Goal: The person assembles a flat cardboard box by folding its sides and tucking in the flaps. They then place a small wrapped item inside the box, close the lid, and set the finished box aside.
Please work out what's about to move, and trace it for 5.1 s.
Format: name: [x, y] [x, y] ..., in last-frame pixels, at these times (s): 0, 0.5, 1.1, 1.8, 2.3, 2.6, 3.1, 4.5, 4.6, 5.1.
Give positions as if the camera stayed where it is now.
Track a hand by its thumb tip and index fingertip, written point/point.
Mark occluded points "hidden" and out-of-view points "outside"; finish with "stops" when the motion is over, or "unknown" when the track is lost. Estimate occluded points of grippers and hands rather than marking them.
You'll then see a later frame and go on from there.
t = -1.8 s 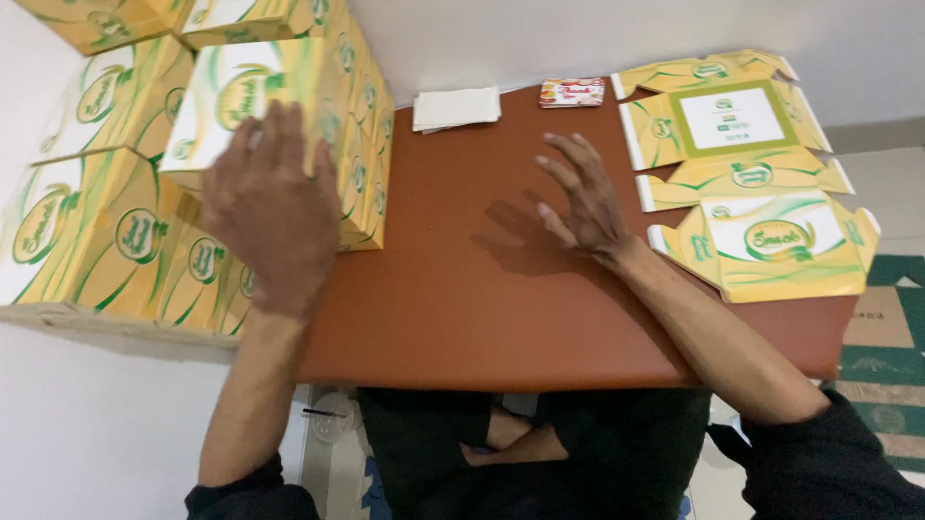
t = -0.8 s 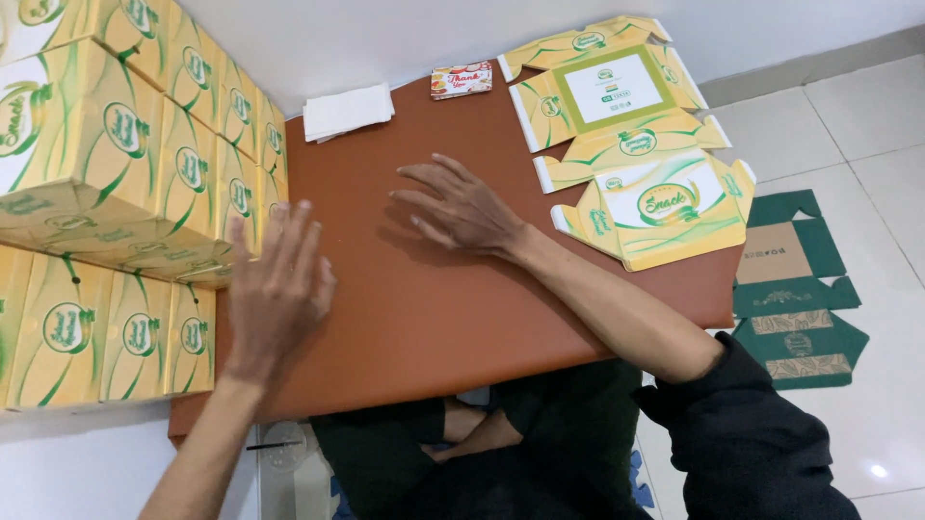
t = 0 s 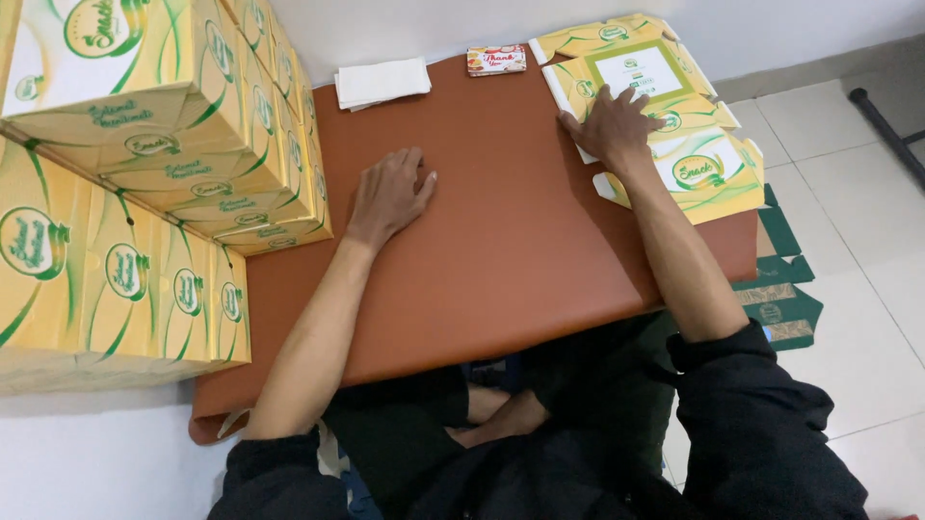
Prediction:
flat yellow and white box blank: [659, 116] [657, 113] [658, 115] [650, 117] [677, 105] [615, 123] [498, 156] [474, 214] [474, 212] [466, 202]
flat yellow and white box blank: hidden hidden hidden hidden hidden [708, 57] [492, 144] [471, 201] [472, 197] [461, 173]
left hand: [435, 174]/[419, 169] [431, 180]/[420, 170] [428, 177]/[420, 166] [430, 176]/[420, 166] [428, 178]/[417, 173] [430, 178]/[417, 176] [389, 140]/[360, 80] [387, 154]/[372, 161] [389, 152]/[376, 161] [356, 132]/[354, 145]
right hand: [560, 111]/[608, 90] [556, 117]/[609, 113] [580, 78]/[615, 87] [583, 88]/[611, 99] [616, 19]/[643, 70] [794, 4]/[764, 21] [572, 64]/[565, 81] [532, 131]/[545, 131] [533, 128]/[544, 129] [535, 115]/[543, 117]

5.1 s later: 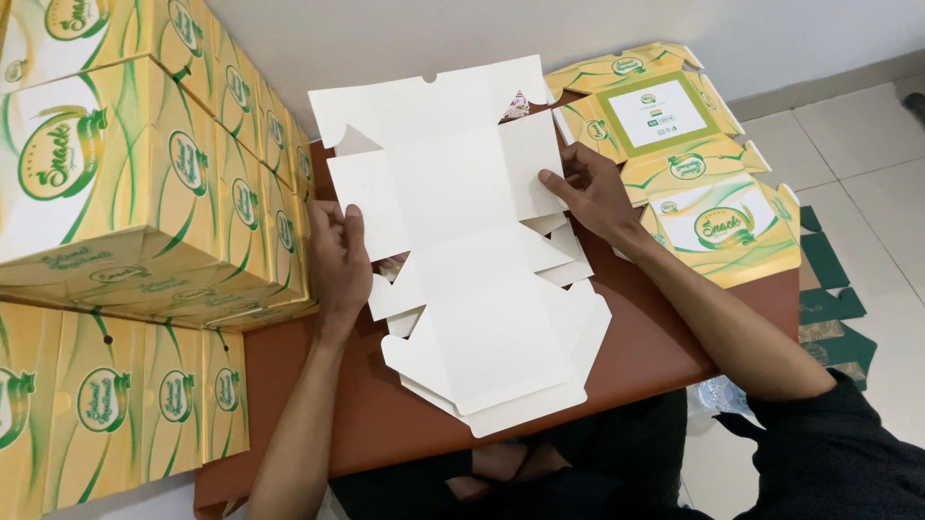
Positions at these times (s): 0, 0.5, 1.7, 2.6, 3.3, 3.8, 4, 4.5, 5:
flat yellow and white box blank: [462, 243] [473, 226] [473, 224] [466, 205] [634, 104] [851, 55] [699, 163] [682, 181] [684, 187]
left hand: [347, 211]/[346, 222] [368, 201]/[365, 216] [382, 217]/[386, 213] [353, 216]/[377, 212] [388, 217]/[415, 228] stops
right hand: [542, 175]/[552, 173] [572, 196]/[562, 192] [553, 158]/[556, 177] [562, 156]/[542, 171] [755, 152]/[792, 59] [790, 115]/[900, 11] [597, 218]/[638, 156] [592, 198]/[626, 162] [614, 178]/[626, 161]

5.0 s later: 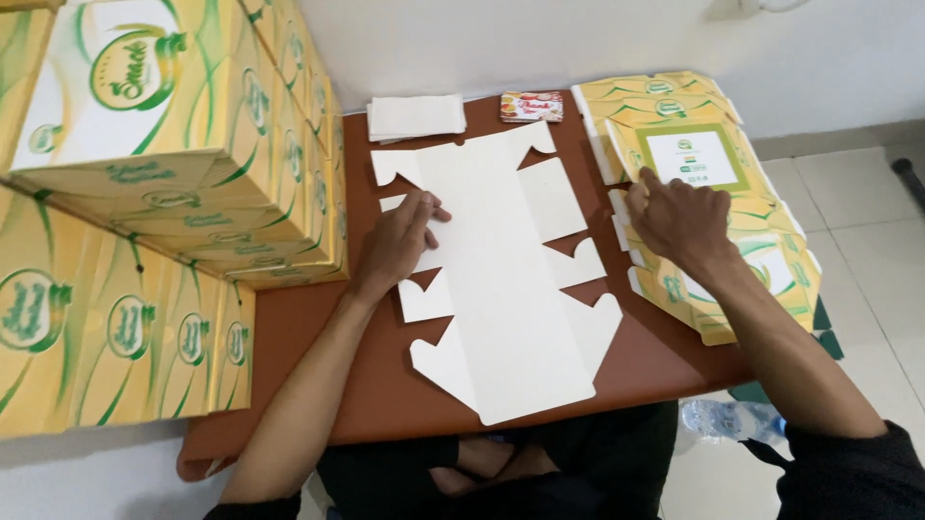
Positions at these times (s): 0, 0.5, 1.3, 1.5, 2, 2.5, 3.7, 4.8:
flat yellow and white box blank: [701, 209] [708, 206] [725, 209] [704, 193] [740, 171] [711, 182] stops
right hand: [637, 192]/[647, 179] [593, 185]/[642, 174] [706, 139]/[702, 136] [655, 158]/[649, 159] [729, 86]/[723, 73] [651, 199]/[681, 158] [653, 233]/[625, 195] [640, 222]/[611, 209]

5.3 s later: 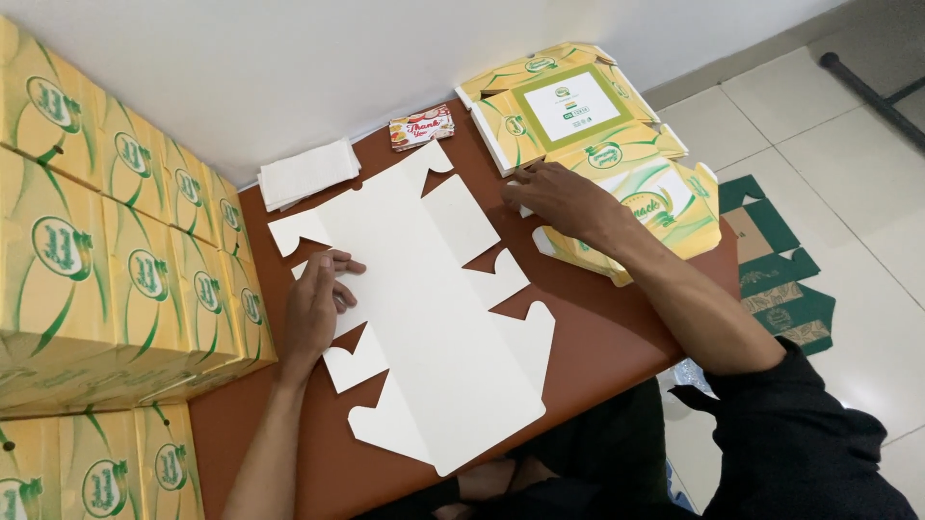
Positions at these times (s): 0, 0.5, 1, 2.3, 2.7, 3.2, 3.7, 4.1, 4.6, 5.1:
left hand: [324, 259]/[350, 261] [326, 256]/[352, 259] [324, 257]/[350, 261] [324, 258]/[349, 261] [326, 257]/[350, 261] [326, 255]/[349, 260] [390, 298]/[383, 261] stops
right hand: [548, 213]/[516, 208] [558, 214]/[532, 210] [557, 217]/[523, 197] [532, 210]/[520, 205] [528, 171]/[515, 160] [524, 171]/[516, 165] [472, 229]/[472, 208] [469, 231]/[470, 221] [471, 214]/[468, 204] [437, 258]/[406, 247]

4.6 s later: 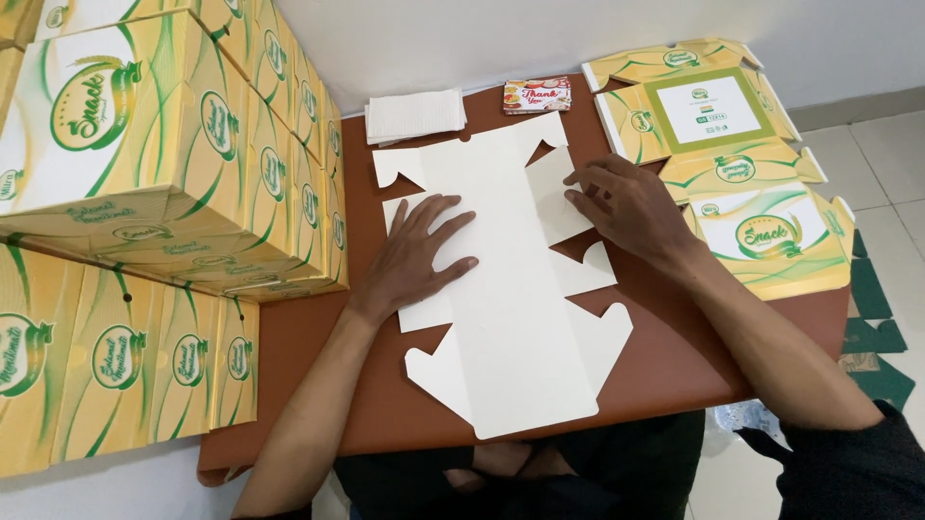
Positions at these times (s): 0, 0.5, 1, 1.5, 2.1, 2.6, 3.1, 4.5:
left hand: [474, 260]/[475, 217] [473, 261]/[475, 216] [472, 260]/[475, 216] [472, 260]/[473, 218] [470, 260]/[471, 218] [468, 262]/[468, 219] [439, 346]/[393, 318] [518, 432]/[497, 388]
right hand: [572, 195]/[571, 185] [529, 231]/[501, 212] [517, 252]/[495, 235] [550, 214]/[555, 206] [609, 314]/[617, 269] [565, 385]/[548, 364] [563, 375]/[549, 362] [580, 405]/[575, 371]

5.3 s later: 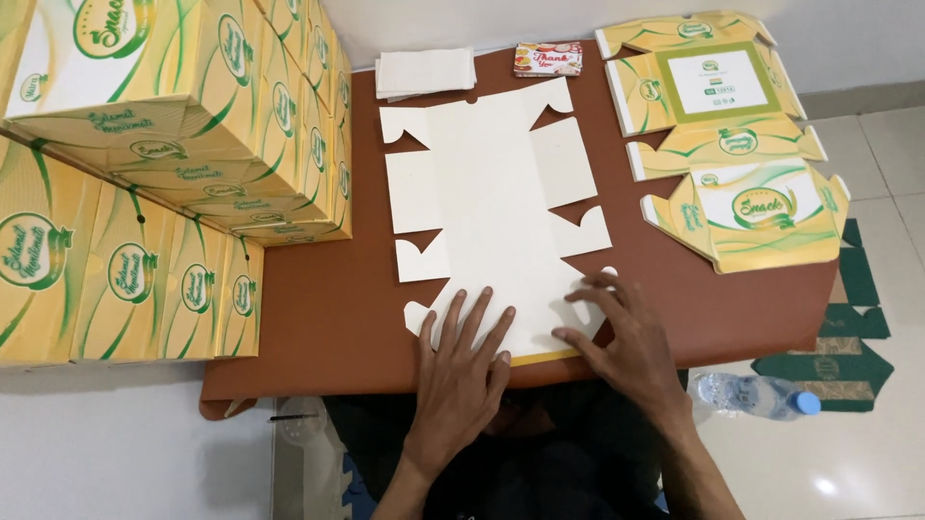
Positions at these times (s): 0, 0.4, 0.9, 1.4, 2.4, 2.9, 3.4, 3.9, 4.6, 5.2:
flat yellow and white box blank: [499, 224] [511, 241] [511, 241] [511, 238] [530, 324] [523, 244] [505, 215] stops
left hand: [505, 353]/[514, 309] [491, 336]/[481, 293] [519, 305]/[496, 263] [458, 274]/[456, 214] [453, 424]/[475, 412] [456, 217]/[435, 180] [454, 200]/[439, 163] [503, 203]/[466, 150] [511, 220]/[472, 157] [475, 225]/[438, 141]
right hand: [558, 333]/[572, 298] [569, 289]/[564, 238] [552, 289]/[538, 270] [568, 286]/[559, 252] [633, 405]/[607, 405] [580, 199]/[592, 159] [535, 175]/[533, 146] [516, 195]/[530, 142] [506, 205]/[517, 152] [533, 223]/[537, 154]

